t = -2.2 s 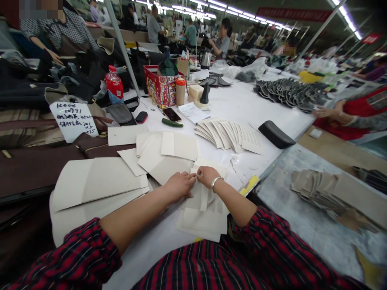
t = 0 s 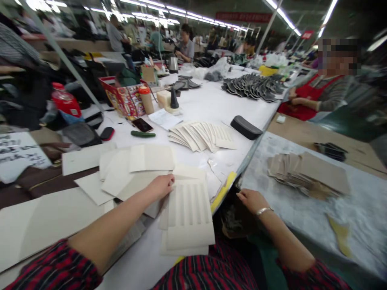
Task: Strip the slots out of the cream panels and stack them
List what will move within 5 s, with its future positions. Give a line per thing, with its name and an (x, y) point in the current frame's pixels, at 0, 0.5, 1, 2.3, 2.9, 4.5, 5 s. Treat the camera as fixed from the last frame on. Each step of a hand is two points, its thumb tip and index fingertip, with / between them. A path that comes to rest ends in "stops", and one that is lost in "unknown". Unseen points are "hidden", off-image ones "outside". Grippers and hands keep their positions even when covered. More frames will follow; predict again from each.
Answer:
cream slotted panel: (190, 209) (190, 215) (189, 210) (191, 212) (191, 214) (225, 127) (225, 131)
cream strip: hidden (168, 191) (164, 252) hidden hidden hidden hidden
left hand: (169, 186)/(172, 183) (168, 187)/(168, 186) outside (176, 200)/(176, 191) (176, 200)/(176, 192) unknown
right hand: (233, 192)/(236, 198) (172, 188)/(175, 194) (173, 185)/(174, 193) (175, 184)/(175, 184) (175, 183)/(175, 184) (244, 125)/(238, 129) (240, 125)/(242, 122)

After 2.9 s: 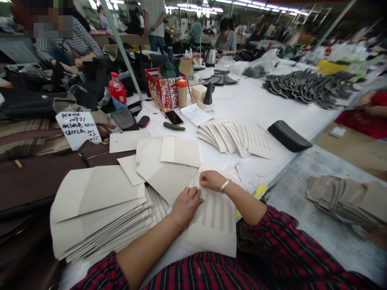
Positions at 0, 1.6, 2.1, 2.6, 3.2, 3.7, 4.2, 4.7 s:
cream slotted panel: (213, 217) (267, 135) (264, 139) (251, 135) stops
cream slotted panel: hidden (212, 200) (212, 200) (212, 204) (211, 211) stops
bunch of cream strips: hidden hidden hidden hidden hidden (227, 196) (230, 238) (238, 204)
right hand: (202, 182)/(201, 183) (300, 136)/(289, 139) (290, 134)/(293, 131) (260, 142)/(260, 142) (229, 213)/(225, 205) (229, 193)/(229, 190) (236, 272)/(236, 277) (230, 188)/(232, 189)

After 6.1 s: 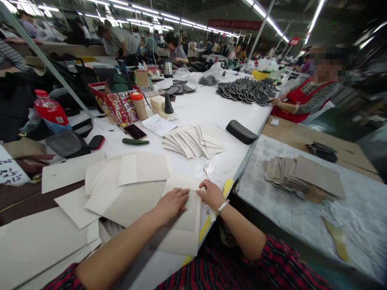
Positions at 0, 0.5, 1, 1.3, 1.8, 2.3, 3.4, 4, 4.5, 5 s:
bunch of cream strips: (209, 209) (199, 209) (188, 262) outside (204, 212) (202, 210) (205, 264) (202, 215) (198, 210) (197, 213)
left hand: (185, 209)/(189, 199) (187, 221)/(191, 200) (185, 226)/(191, 199) (184, 225)/(190, 199) (186, 191)/(187, 189) (185, 194)/(186, 190) (180, 222)/(183, 197) (177, 195)/(179, 191) (179, 191)/(180, 190) (172, 212)/(177, 200)
right hand: (199, 192)/(199, 189) (195, 196)/(194, 196) outside outside (192, 190)/(195, 193) (192, 190)/(195, 191) (183, 237)/(183, 235) (185, 191)/(189, 196) (185, 190)/(187, 194) (185, 189)/(187, 188)

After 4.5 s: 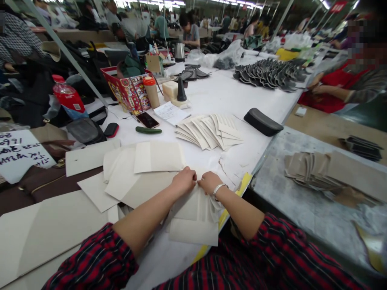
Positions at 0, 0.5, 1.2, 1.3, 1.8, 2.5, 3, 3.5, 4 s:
bunch of cream strips: (213, 203) (212, 206) (206, 210) (207, 213) (196, 269) (202, 201) (201, 203) (196, 201) (197, 215)
left hand: (193, 182)/(194, 181) (187, 203)/(192, 191) (188, 209)/(190, 188) (187, 212)/(191, 188) (186, 215)/(190, 190) (186, 185)/(186, 182) (184, 187)/(186, 182) (183, 211)/(185, 190) (185, 220)/(186, 190)
right hand: (199, 181)/(202, 185) (200, 180)/(202, 180) (192, 191)/(191, 192) (192, 192)/(191, 192) (202, 277)/(196, 278) (193, 184)/(194, 185) (192, 183)/(194, 180) (188, 186)/(186, 179) (187, 192)/(188, 191)

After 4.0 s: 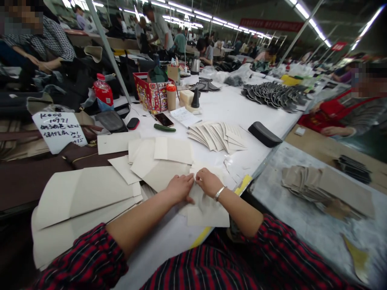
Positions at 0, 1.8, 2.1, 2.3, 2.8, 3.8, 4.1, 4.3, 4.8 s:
cream slotted panel: (207, 201) (208, 201) (210, 201) (211, 201) (215, 199) (237, 166) (247, 135) stops
bunch of cream strips: (204, 200) (202, 193) (199, 193) (203, 194) (269, 237) hidden hidden hidden hidden
cream strip: hidden (190, 194) (191, 238) (182, 238) hidden hidden hidden hidden hidden
left hand: (193, 204)/(196, 180) (194, 200)/(194, 200) (188, 273)/(192, 272) (174, 236)/(174, 234) (206, 233)/(206, 218) unknown
right hand: (197, 180)/(198, 180) (196, 175)/(199, 174) (195, 175)/(198, 176) (193, 173)/(194, 178) (268, 212)/(268, 219) (268, 172)/(262, 172) (257, 150)/(256, 148) (227, 184)/(227, 178) (223, 189)/(223, 182)

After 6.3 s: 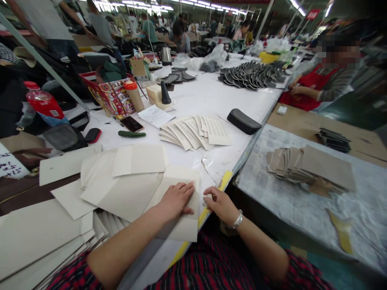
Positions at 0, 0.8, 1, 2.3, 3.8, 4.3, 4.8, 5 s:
cream strip: (207, 203) (194, 272) hidden hidden hidden hidden hidden hidden
cream strip: hidden hidden hidden (195, 188) (207, 222) (199, 202) (195, 203) (193, 202)
left hand: (192, 213)/(195, 190) (191, 216)/(195, 194) (190, 214)/(194, 195) (184, 202)/(186, 190) (179, 196)/(185, 186) (185, 183)/(184, 182) (173, 204)/(178, 191) (175, 209)/(180, 194)
right hand: (207, 201)/(205, 198) (204, 257)/(203, 255) unknown

